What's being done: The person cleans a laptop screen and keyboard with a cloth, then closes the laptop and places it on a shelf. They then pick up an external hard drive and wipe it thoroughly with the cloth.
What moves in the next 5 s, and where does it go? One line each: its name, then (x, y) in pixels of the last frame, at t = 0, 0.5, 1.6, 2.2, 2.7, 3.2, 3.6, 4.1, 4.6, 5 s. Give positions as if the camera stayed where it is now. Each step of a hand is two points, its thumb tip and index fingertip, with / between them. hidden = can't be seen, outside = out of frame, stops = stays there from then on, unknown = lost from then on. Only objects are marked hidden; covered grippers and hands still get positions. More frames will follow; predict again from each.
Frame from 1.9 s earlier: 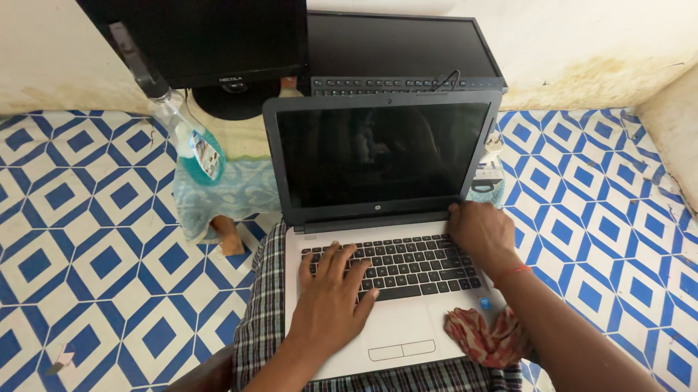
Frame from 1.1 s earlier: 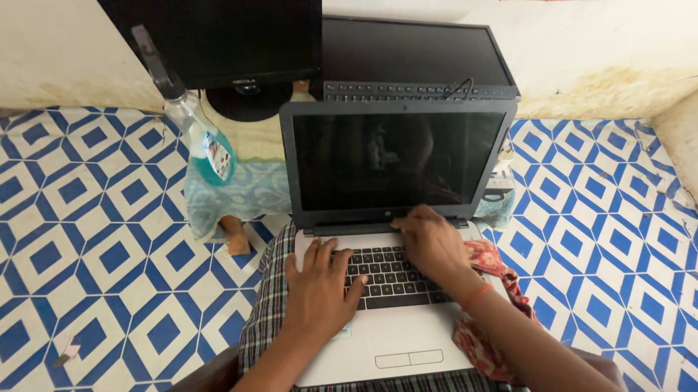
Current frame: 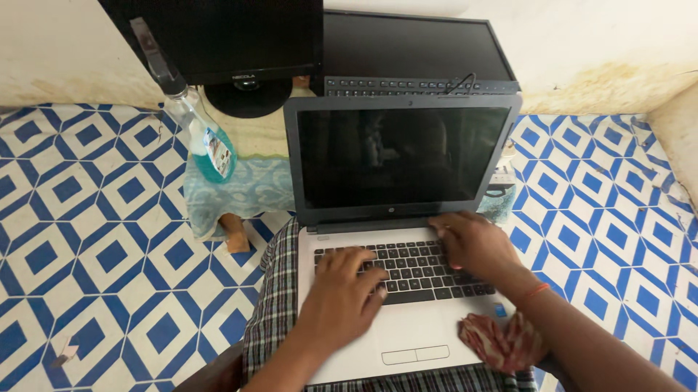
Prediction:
silver HP laptop: (397, 236) (400, 234) (397, 236) (399, 239) (397, 238) (399, 224) (392, 223) (387, 227) (388, 228) (395, 228)
red patterned cloth: (499, 338) (499, 330) (490, 260) (476, 253) (502, 332) (512, 272) (484, 313) (462, 219) (462, 221) (465, 240)
left hand: (383, 293)/(381, 275) (399, 312)/(397, 286) (339, 259)/(326, 235) (323, 262)/(308, 235) (324, 255)/(303, 214) (320, 192)/(296, 164) (319, 194)/(293, 162) (317, 199)/(293, 161) stops
right hand: (439, 232)/(433, 219) (445, 221)/(443, 217) (371, 229)/(366, 224) (342, 229)/(337, 223) (451, 218)/(441, 215) (509, 117)/(509, 121) (452, 119)/(450, 107) (361, 137)/(358, 109) (359, 144)/(349, 115) (462, 129)/(457, 109)

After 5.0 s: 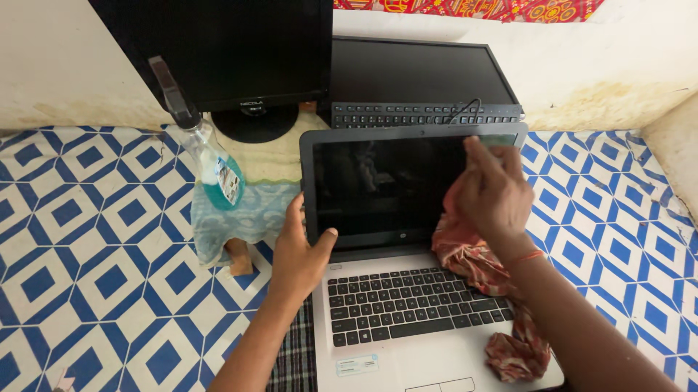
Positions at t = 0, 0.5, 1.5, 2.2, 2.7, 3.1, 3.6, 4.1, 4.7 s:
red patterned cloth: (482, 272) (467, 263) (486, 271) (475, 267) (475, 267) (473, 265) (473, 266) (473, 263) (469, 253)
right hand: (475, 161)/(470, 141) (478, 157)/(491, 134) (436, 135)/(439, 128) (428, 140)/(434, 137) (430, 138)/(433, 130) (432, 140)/(434, 133) (431, 137)/(434, 132) stops

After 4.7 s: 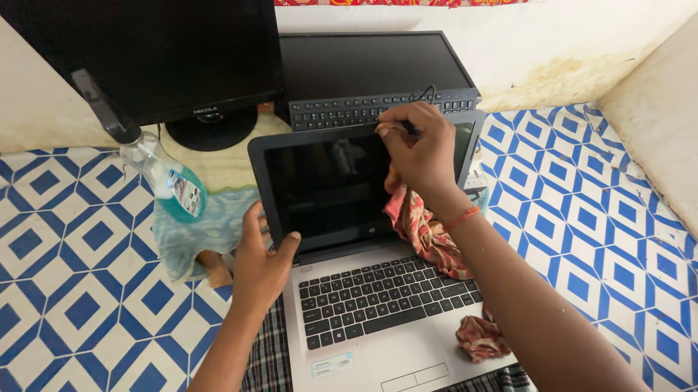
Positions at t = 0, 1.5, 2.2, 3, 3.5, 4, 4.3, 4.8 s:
red patterned cloth: (434, 242) (429, 241) (456, 251) (454, 241) (438, 234) (431, 231) stops
right hand: (383, 128)/(387, 121) (390, 129)/(387, 121) (350, 124)/(349, 118) (350, 120)/(350, 125) (331, 126)/(335, 129) (326, 121)/(327, 125) (329, 131)/(336, 126) (370, 120)/(373, 122)

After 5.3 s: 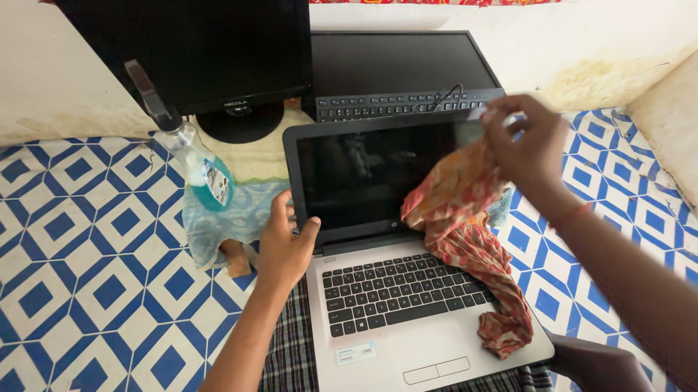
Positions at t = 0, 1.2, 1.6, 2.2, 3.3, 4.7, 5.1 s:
red patterned cloth: (467, 231) (467, 249) (485, 247) (513, 326) (528, 322) (522, 314) (522, 314)
left hand: (316, 219)/(290, 191) (316, 223)/(291, 192) (317, 224)/(291, 192) (318, 223)/(290, 191) (318, 224)/(289, 188) (388, 318)/(390, 293) (392, 314)/(391, 289)
right hand: (490, 117)/(490, 112) (355, 255)/(343, 249) (416, 241)/(402, 235) (473, 244)/(461, 236) (451, 338)/(435, 317) (418, 311)/(418, 303) (419, 308)/(411, 287)

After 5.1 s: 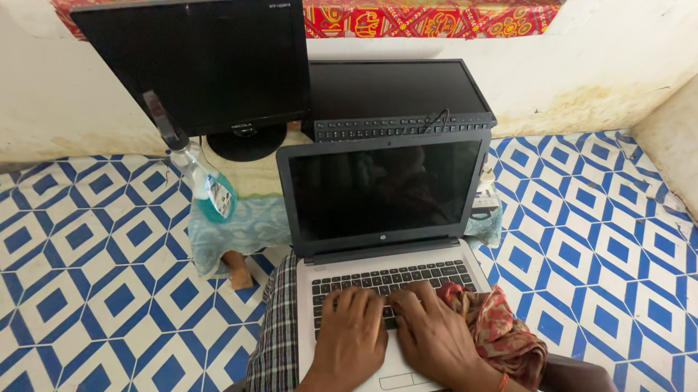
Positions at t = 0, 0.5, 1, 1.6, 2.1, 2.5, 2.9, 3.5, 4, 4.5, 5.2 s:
silver HP laptop: (387, 261) (387, 261) (387, 261) (387, 261) (387, 261) (387, 261) (383, 259) (383, 265) (391, 303) (396, 306) (396, 311)
red patterned cloth: (498, 324) (499, 327) (501, 327) (503, 327) (505, 328) (500, 325) (494, 327) (497, 366) (504, 381) (514, 384) (638, 353)
left hand: (377, 324)/(378, 300) (380, 320)/(379, 295) (379, 317)/(372, 288) (381, 311)/(368, 270) (377, 314)/(371, 295) (331, 245)/(306, 212) (373, 159)/(358, 130) (374, 155)/(369, 156) (405, 269)/(390, 264) (399, 334)/(388, 322) (394, 389)/(383, 379)
right hand: (402, 317)/(394, 297) (405, 319)/(396, 297) (395, 320)/(394, 294) (397, 322)/(399, 311) (397, 321)/(394, 286) (396, 325)/(397, 323) (393, 342)/(391, 338) (496, 317)/(502, 326) (514, 371)/(492, 345) (530, 365)/(537, 360) (687, 318)/(684, 313)

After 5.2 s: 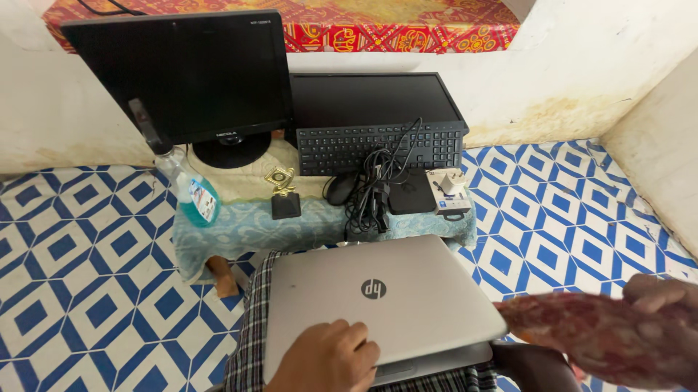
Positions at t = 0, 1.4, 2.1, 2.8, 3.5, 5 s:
silver HP laptop: (376, 305) (371, 306) (375, 309) (378, 312) (377, 313) (381, 280)
red patterned cloth: (589, 330) (388, 317) (375, 302) (291, 294) (271, 287) (313, 269)
left hand: (369, 373)/(359, 363) (371, 378)/(360, 372) (367, 373)/(373, 365) (334, 335)/(336, 330) (296, 294)/(296, 292) (297, 279)/(283, 254)
right hand: (627, 295)/(627, 292) (427, 321)/(425, 311) (383, 330)/(379, 293) (307, 296)/(303, 294) (284, 294)/(275, 290) (310, 289)/(302, 274)

